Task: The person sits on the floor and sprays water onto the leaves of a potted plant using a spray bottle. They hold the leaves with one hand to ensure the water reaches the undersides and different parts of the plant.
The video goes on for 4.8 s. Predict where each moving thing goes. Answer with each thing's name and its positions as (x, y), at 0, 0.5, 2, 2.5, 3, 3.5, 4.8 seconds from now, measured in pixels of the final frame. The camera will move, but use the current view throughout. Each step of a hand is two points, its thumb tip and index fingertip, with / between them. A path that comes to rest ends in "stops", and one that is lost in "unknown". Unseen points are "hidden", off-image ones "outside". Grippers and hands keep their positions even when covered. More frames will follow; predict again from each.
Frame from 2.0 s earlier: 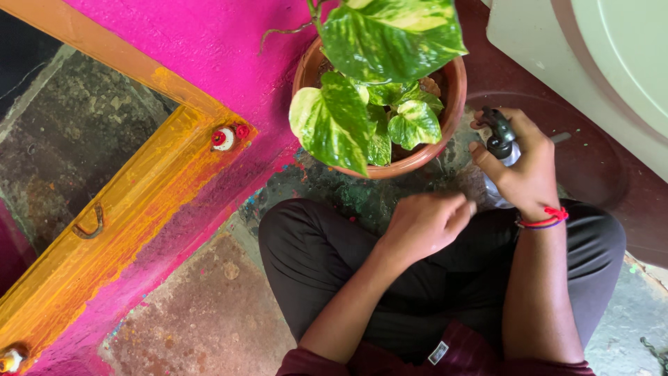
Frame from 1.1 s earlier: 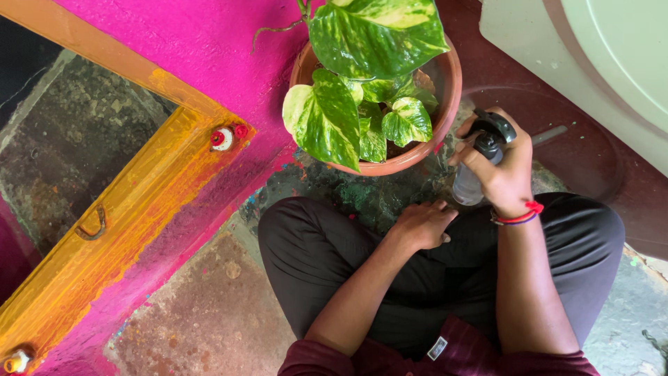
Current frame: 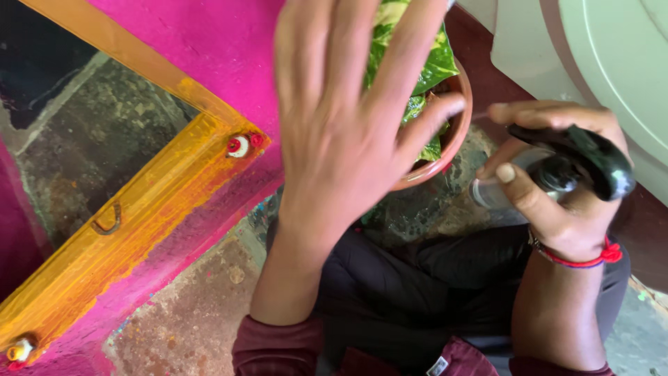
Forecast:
clear spray bottle with black trigger head: (545, 173) (536, 168) (457, 204) (473, 200) (484, 193) (514, 177) (540, 163)
right hand: (508, 166)/(535, 131) (495, 164)/(521, 126) (416, 217)/(433, 180) (424, 201)/(448, 176) (439, 205)/(446, 174) (474, 180)/(482, 136) (509, 149)/(507, 124)

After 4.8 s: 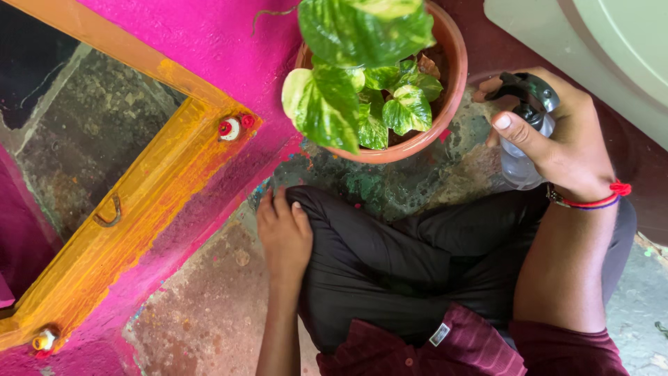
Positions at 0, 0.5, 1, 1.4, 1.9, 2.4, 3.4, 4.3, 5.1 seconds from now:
clear spray bottle with black trigger head: (525, 131) (524, 135) (515, 141) (534, 163) (563, 142) (499, 143) (474, 151) (475, 161) (481, 159)
left hand: (295, 204)/(280, 187) (396, 244)/(378, 213) (477, 260)/(479, 257) (484, 247)/(480, 244) (447, 205)/(429, 189) (357, 7)/outside (380, 57)/(381, 20) (391, 74)/(398, 33) (393, 70)/(401, 35)
right hand: (493, 118)/(491, 94) (509, 133)/(506, 90) (493, 145)/(502, 93) (513, 155)/(526, 129) (547, 150)/(567, 110) (481, 151)/(492, 114) (451, 149)/(474, 126) (453, 166)/(474, 134) (456, 166)/(481, 128)

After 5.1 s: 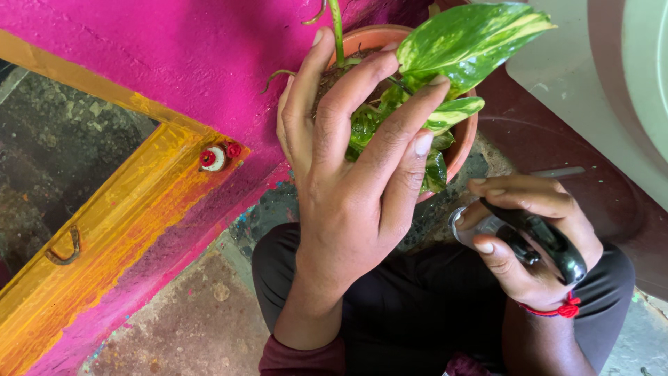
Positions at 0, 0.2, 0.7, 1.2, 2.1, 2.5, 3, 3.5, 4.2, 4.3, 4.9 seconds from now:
clear spray bottle with black trigger head: (509, 238) (508, 235) (511, 232) (511, 231) (516, 230) (519, 228) (523, 224) (535, 199) (533, 192) (533, 193) (539, 199)
left hand: (424, 133)/(440, 90) (432, 140)/(440, 86) (436, 174)/(434, 89) (431, 184)/(433, 91) (429, 191)/(435, 97) (430, 195)/(436, 97) (428, 192)/(435, 97) (436, 187)/(435, 100) (436, 180)/(428, 100) stops
right hand: (479, 243)/(507, 198) (477, 239)/(507, 193) (475, 233)/(510, 194) (474, 228)/(508, 191) (481, 228)/(516, 188) (484, 226)/(516, 191) (489, 222)/(524, 188) (548, 187)/(565, 153) (559, 177)/(568, 150) (562, 177)/(571, 151) (591, 188)/(595, 160)

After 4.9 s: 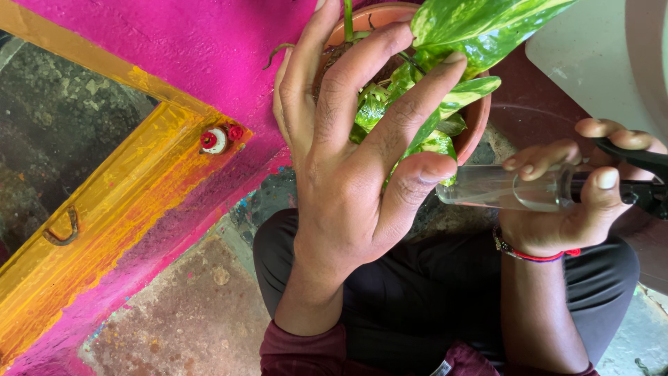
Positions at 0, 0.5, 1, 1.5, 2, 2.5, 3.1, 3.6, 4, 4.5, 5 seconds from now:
clear spray bottle with black trigger head: (553, 188) (559, 193) (564, 197) (567, 196) (568, 211) (510, 230) (516, 235) (514, 231) (510, 224) (505, 225) (504, 225)
right hand: (610, 176)/(615, 146) (642, 180)/(628, 155) (661, 186)/(631, 157) outside/(636, 169) (582, 202)/(623, 174) (475, 229)/(516, 197) (483, 216)/(513, 199) (477, 213)/(509, 197) (471, 216)/(503, 194) (466, 234)/(497, 185) (463, 227)/(492, 194)

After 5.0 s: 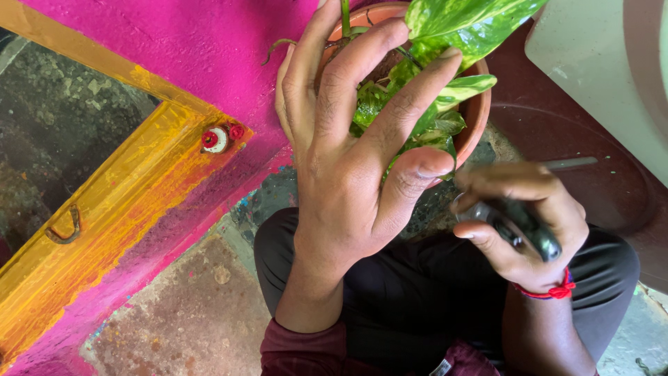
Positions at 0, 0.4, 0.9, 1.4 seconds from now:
right hand: (463, 225)/(492, 193) (462, 224)/(492, 188) (457, 228)/(486, 192) (455, 241)/(485, 193)

